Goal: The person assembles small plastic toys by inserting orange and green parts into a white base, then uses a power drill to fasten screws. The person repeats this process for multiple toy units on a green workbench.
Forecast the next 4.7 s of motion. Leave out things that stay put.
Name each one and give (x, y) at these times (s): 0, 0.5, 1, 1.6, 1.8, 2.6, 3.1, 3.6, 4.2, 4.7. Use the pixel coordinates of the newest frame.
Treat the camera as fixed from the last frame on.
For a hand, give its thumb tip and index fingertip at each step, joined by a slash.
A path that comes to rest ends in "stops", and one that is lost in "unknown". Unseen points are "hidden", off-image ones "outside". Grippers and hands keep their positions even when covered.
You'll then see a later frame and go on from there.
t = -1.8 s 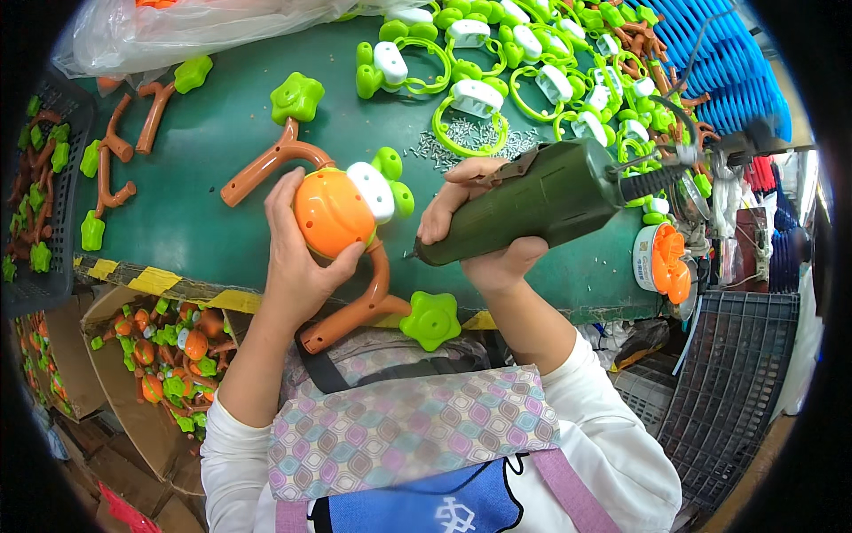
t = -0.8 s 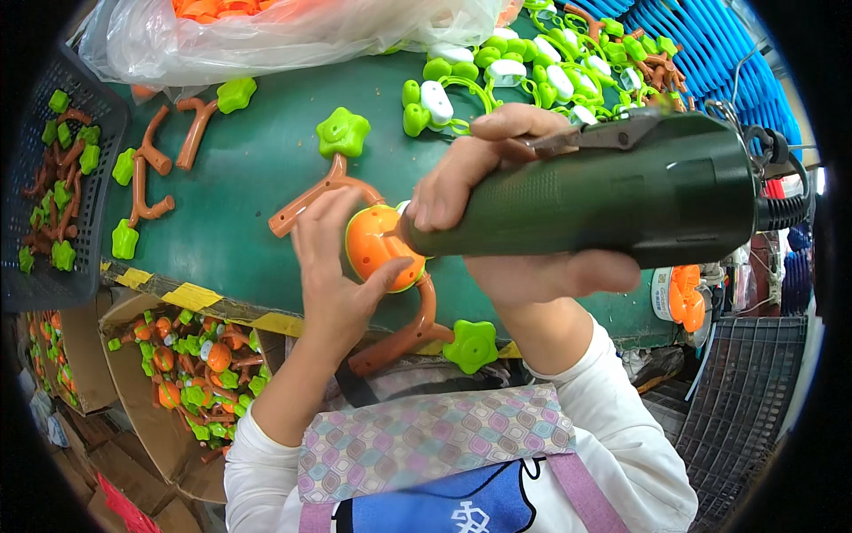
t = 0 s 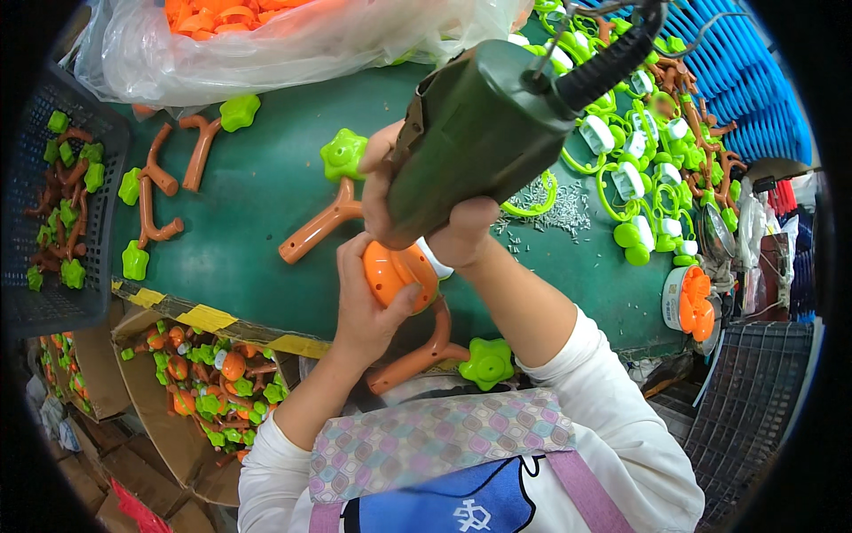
dark green electric screwdriver: (466, 140) (672, 248) (668, 234) (685, 246) stops
assembled orange frog toy with branches: (399, 273) (402, 264) (159, 363) hidden hidden hidden hidden hidden hidden hidden
brown branch with green star: (206, 133) (206, 133) (206, 133) (204, 132) (208, 150) (268, 247) (330, 250) (319, 268) (308, 278) (311, 266)
green ring with white frog face: (457, 118) (457, 118) (457, 118) (457, 118) (456, 119) (389, 207) (388, 216) (388, 227) (377, 248) (390, 225)
brown branch with green star: hidden hidden hidden hidden hidden hidden hidden (627, 29) (589, 19) (597, 29)
left hand: (413, 289)/(375, 233) (426, 294)/(375, 229) (167, 370)/(130, 364) (203, 175)/(190, 147) (205, 186)/(195, 161) (282, 252)/(264, 229) (338, 252)/(338, 232) (376, 288)/(385, 275) (374, 311)/(386, 294) (375, 290)/(388, 276)
right hand: (503, 216)/(364, 151) (702, 304)/(605, 136) (695, 222)/(702, 217) (505, 170)/(505, 150) (491, 141)/(487, 136) (400, 257)/(374, 233) (391, 275)/(377, 259) (524, 41)/(531, 32) (580, 28)/(594, 17) (589, 38)/(582, 30)

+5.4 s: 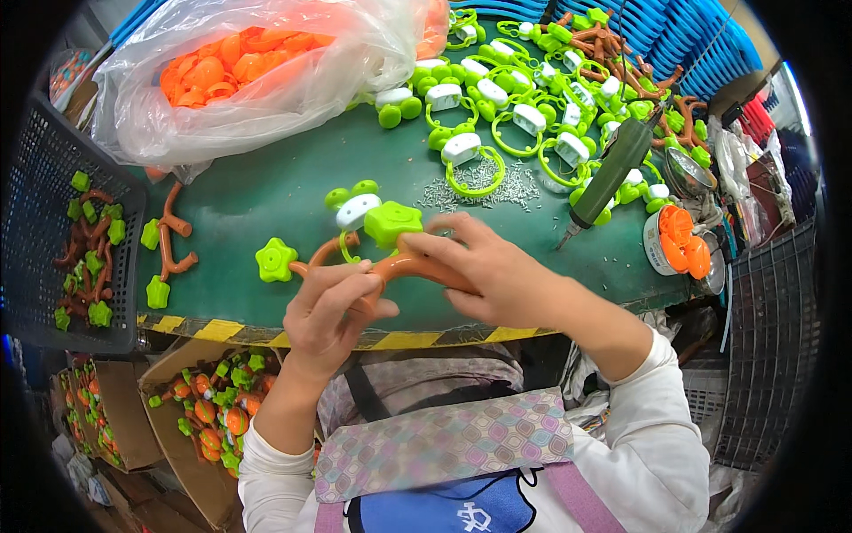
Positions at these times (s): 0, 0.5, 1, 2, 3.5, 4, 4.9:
green ring with white frog face: (359, 217) (359, 217) (365, 233) (375, 234) (364, 250) (370, 255) (382, 283)
brown branch with green star: (403, 265) (423, 325) (462, 255) (428, 372) (454, 272) (439, 252) (450, 271)
clear plastic bag of orange shells: (253, 77) (253, 77) (253, 77) (253, 77) (253, 77) (253, 77) (286, 66)
left hand: (394, 304)/(374, 275) (375, 312)/(377, 272) (388, 292)/(383, 251) (407, 397)/(412, 358) (371, 299)/(368, 285) (380, 311)/(378, 299) (281, 131)/(285, 124)
right hand: (451, 279)/(408, 230) (393, 329)/(371, 331) (433, 265)/(439, 247) (444, 375)/(435, 388) (442, 276)/(423, 258) (414, 256)/(412, 237) outside

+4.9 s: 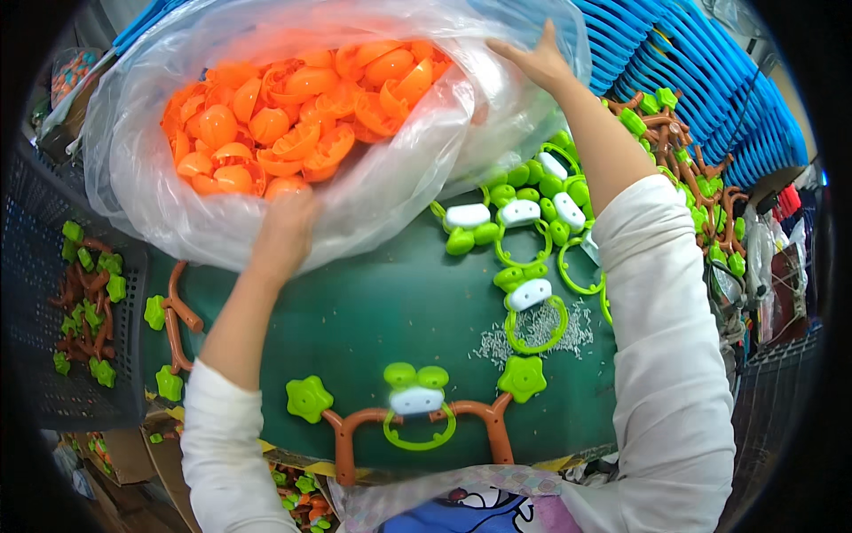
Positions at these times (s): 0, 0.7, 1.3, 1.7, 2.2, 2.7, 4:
brown branch with green star: (343, 428) (343, 428) (343, 428) (343, 428) (343, 428) (330, 427) (288, 411)
green ring with white frog face: (417, 409) (417, 409) (417, 409) (417, 409) (417, 409) (407, 390) (375, 405)
brown branch with green star: (493, 414) (493, 414) (493, 414) (493, 414) (493, 414) (486, 405) (454, 437)
orange bowl-shaped shell: hidden (385, 113) (324, 212) (296, 254) (402, 405) (420, 440) (373, 432)
orange domed shell: hidden hidden (366, 137) (354, 189) (344, 237) stops
clear plastic bag of orange shells: (313, 127) (312, 128) (283, 278) stops
left hand: (306, 222)/(311, 213) (314, 244)/(317, 221) (313, 233)/(284, 204) (280, 263)/(292, 252) (440, 467)/(424, 418) (395, 450)/(396, 441) (355, 440)/(351, 405)
right hand: (482, 45)/(541, 19) (401, 100)/(387, 80) (372, 239)/(364, 234) (369, 248)/(348, 203) (452, 435)/(442, 430) (456, 455)/(446, 448) (318, 410)/(308, 387)

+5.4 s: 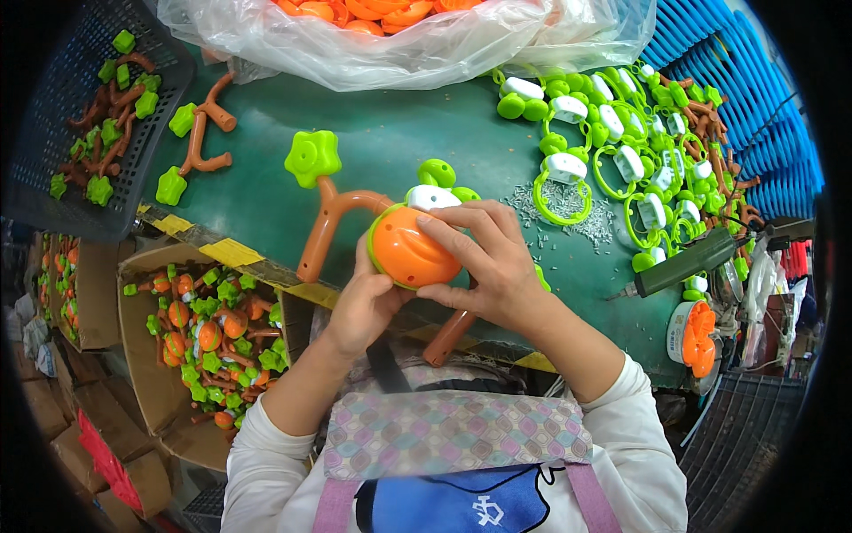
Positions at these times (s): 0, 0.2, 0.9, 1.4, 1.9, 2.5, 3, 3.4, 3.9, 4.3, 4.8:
dark green electric screwdriver: (686, 261) (686, 261) (686, 261) (686, 261) (686, 261) (686, 261) (686, 261) (686, 261) (684, 263) (658, 266) (621, 294)
brown branch with green star: (332, 207) (347, 199) (407, 184) (411, 181) (416, 181) (416, 181) (420, 180) (422, 180) (418, 182) (422, 181) (431, 179)
green ring with white frog face: (429, 207) (435, 208) (476, 248) (466, 244) (470, 245) (470, 242) (474, 245) (478, 238) (472, 248) (477, 246) (486, 235)
brown branch with green star: (466, 317) (471, 326) (468, 331) (454, 333) (457, 334) (458, 331) (458, 334) (460, 336) (458, 340) (461, 337) (467, 338)
orange domed shell: (413, 247) (418, 254) (460, 256) (463, 257) (474, 258) (470, 259) (472, 259) (470, 257) (474, 259) (472, 257) (467, 256)
left hand: (386, 262)/(398, 216) (404, 254)/(410, 218) (457, 249)/(441, 217) (457, 248)/(439, 217) (460, 246)/(438, 221) (461, 243)/(438, 219) (467, 247)/(442, 220) (466, 251)/(444, 220) (461, 256)/(441, 218) (471, 250)/(444, 221) (473, 256)/(448, 216)
right hand: (430, 286)/(421, 220) (434, 288)/(432, 229) (463, 273)/(435, 204) (518, 244)/(514, 216) (526, 265)/(528, 258) (532, 262)/(531, 255) (488, 302)/(488, 292) (473, 296)/(488, 278) (695, 259)/(688, 249) (706, 305)/(646, 210) (562, 400)/(539, 239)

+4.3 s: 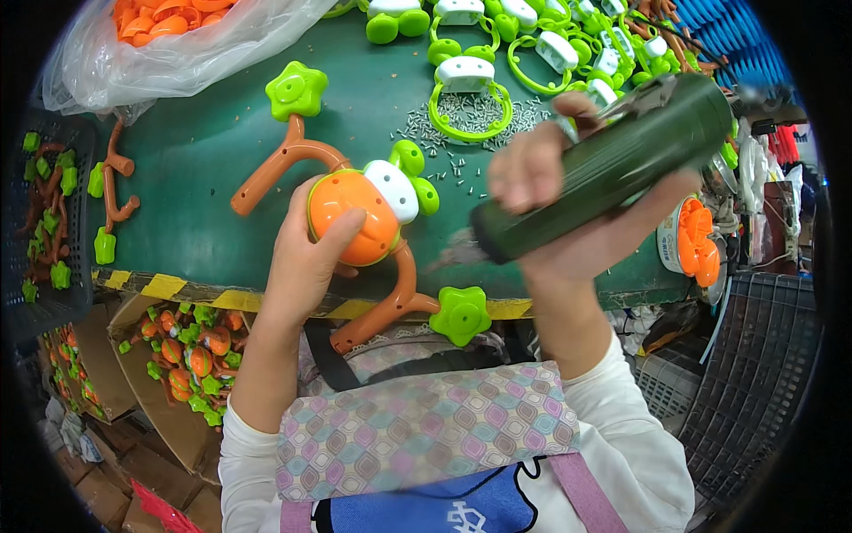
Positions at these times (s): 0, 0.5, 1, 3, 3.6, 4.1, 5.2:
dark green electric screwdriver: (606, 167) (527, 232) (624, 243) (618, 175) stops
brown branch with green star: (293, 149) (303, 143) (298, 146) (282, 160) (272, 164) (244, 166) (213, 173)
green ring with white frog face: (385, 196) (389, 182) (389, 190) (382, 188) (354, 215) (330, 208) (290, 205)
brown branch with green star: (403, 301) (406, 301) (401, 299) (398, 319) (394, 307) (374, 296) (327, 278)
orange bowl-shaped shell: hidden hidden hidden hidden (342, 230) (314, 228) (273, 227)
orange domed shell: (353, 219) (357, 216) (354, 215) (363, 236) (389, 181) (535, 139) (535, 139)
left hand: (359, 208)/(338, 181) (369, 213)/(339, 175) (361, 203)/(341, 179) (301, 219)/(342, 186) (275, 219)/(320, 184) (246, 223)/(290, 186) (225, 225)/(246, 199)
right hand: (698, 213)/(566, 90) (462, 406)/(404, 175) (669, 350)/(463, 100) (396, 284)/(331, 209) (399, 223)/(359, 136) (380, 246)/(315, 170) (228, 5)/outside

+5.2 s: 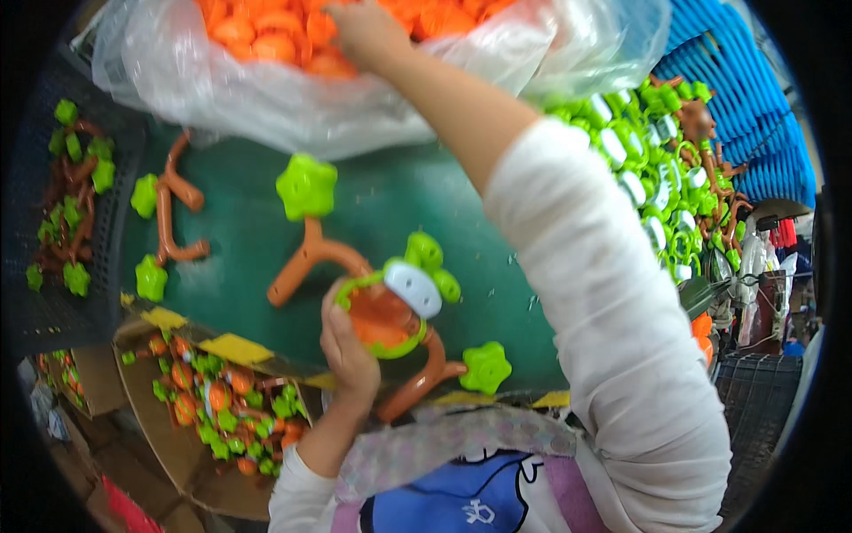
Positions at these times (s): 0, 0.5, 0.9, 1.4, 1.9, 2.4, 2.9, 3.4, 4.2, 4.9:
dark green electric screwdriver: (695, 296) (695, 296) (695, 296) (695, 296) (695, 296) (695, 296) (695, 296) (695, 296) (657, 307) (627, 409)
brown branch with green star: (313, 248) (315, 241) (339, 252) (344, 268) (371, 252) (381, 261) (403, 258) (402, 264) (402, 265) (414, 260)
green ring with white frog face: (399, 298) (388, 308) (423, 275) (431, 289) (441, 290) (464, 314) (476, 310) (473, 310) (468, 313) (486, 309)
brown branch with green star: (434, 370) (437, 367) (443, 385) (444, 402) (461, 397) (466, 399) (478, 393) (478, 394) (479, 394) (489, 392)
orange domed shell: (329, 29) (430, 287) (423, 320) (409, 323) (426, 323) (432, 330) (447, 327) (443, 328) (441, 330) (458, 326)
left hand: (331, 310)/(344, 280) (331, 296)/(355, 267) (347, 308)/(380, 274) (347, 318)/(387, 281) (447, 336)/(412, 283) (440, 333)/(413, 288) (457, 329)/(427, 286) (457, 331)/(429, 290) (452, 334)/(423, 290) (473, 329)/(445, 287)
right hand: (329, 47)/(322, 15) (432, 329)/(433, 212) (425, 361)/(436, 303) (402, 361)/(413, 303) (466, 354)/(421, 305) (480, 350)/(469, 290) (544, 300)/(551, 295) (475, 365)/(475, 356) (690, 306)/(660, 272) (610, 465)/(562, 370)

